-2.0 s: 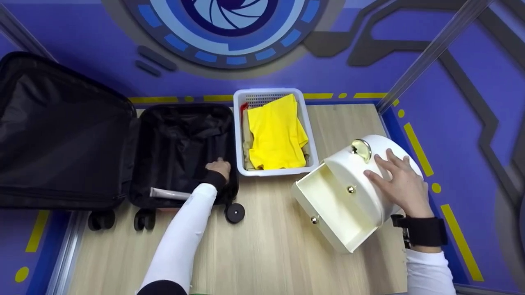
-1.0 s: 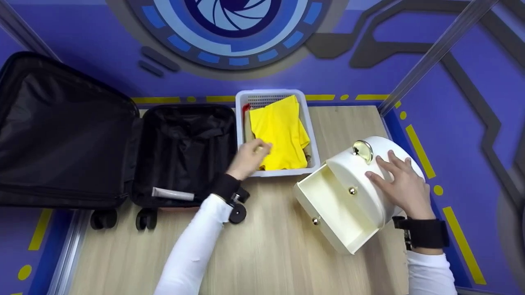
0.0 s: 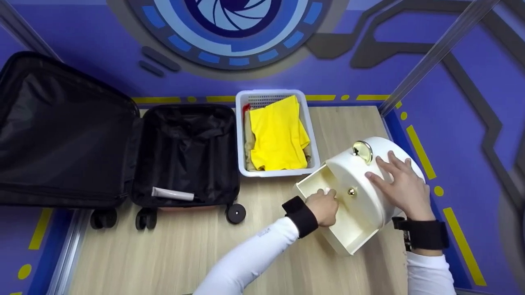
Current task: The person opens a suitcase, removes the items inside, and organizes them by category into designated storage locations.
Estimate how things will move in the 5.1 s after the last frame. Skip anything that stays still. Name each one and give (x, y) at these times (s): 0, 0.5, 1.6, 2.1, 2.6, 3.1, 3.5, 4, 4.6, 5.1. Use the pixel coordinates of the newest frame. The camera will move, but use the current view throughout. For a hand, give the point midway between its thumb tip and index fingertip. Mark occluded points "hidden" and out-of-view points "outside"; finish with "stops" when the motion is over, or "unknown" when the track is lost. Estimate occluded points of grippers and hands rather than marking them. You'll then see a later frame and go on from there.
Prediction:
white middle drawer with gold knob: (341, 216) (341, 216) (335, 210) (337, 209) (339, 203) (347, 199) stops
left hand: (333, 213) (338, 216) (317, 225) (321, 221) (336, 209) (344, 203) (346, 203) (338, 204) (334, 209) (335, 209)

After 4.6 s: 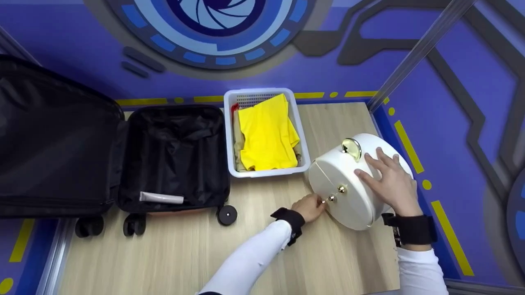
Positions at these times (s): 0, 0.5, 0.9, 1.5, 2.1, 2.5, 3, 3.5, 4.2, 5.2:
white bottom drawer with gold knob: (326, 205) (326, 205) (327, 204) (318, 212) (314, 215) stops
pale cosmetic tube with black cap: (163, 198) (163, 198) (163, 198) (163, 198) (163, 198) (163, 198) (163, 198) (169, 200) (150, 182) (275, 193)
left hand: (325, 207) (326, 207) (323, 210) (305, 224) (296, 229) (266, 215) (194, 183) (175, 202) (166, 186) (285, 195)

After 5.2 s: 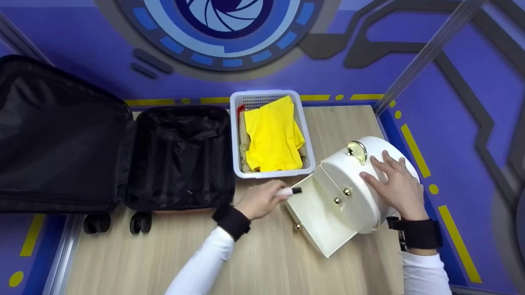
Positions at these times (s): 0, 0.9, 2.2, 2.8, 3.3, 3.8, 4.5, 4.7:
white bottom drawer with gold knob: (318, 217) (318, 217) (318, 217) (318, 217) (320, 214) (326, 210) (331, 206) (333, 207)
pale cosmetic tube with black cap: (281, 193) (319, 224) (316, 215) (316, 215) (316, 215) (316, 215) hidden hidden
left hand: (289, 196) (324, 229) (291, 229) (300, 231) (303, 226) (316, 221) (327, 216) (328, 216)

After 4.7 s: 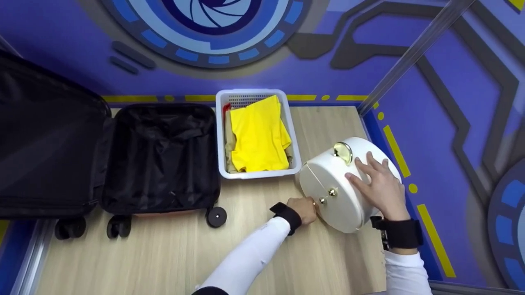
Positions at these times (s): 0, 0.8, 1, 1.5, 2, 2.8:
white cosmetic organizer box: (350, 184) (350, 184) (350, 184) (351, 180) (347, 149) (325, 110)
white middle drawer with gold knob: (326, 201) (326, 201) (326, 201) (317, 193) (323, 169) (317, 137)
white bottom drawer with gold knob: (319, 207) (316, 208) (316, 208) (312, 204) (322, 181) (319, 144)
left hand: (313, 215) (265, 207) (236, 212) (202, 224) (206, 231) (205, 233)
right hand: (354, 170) (345, 182) (338, 189) (328, 185) (336, 155) (333, 104)

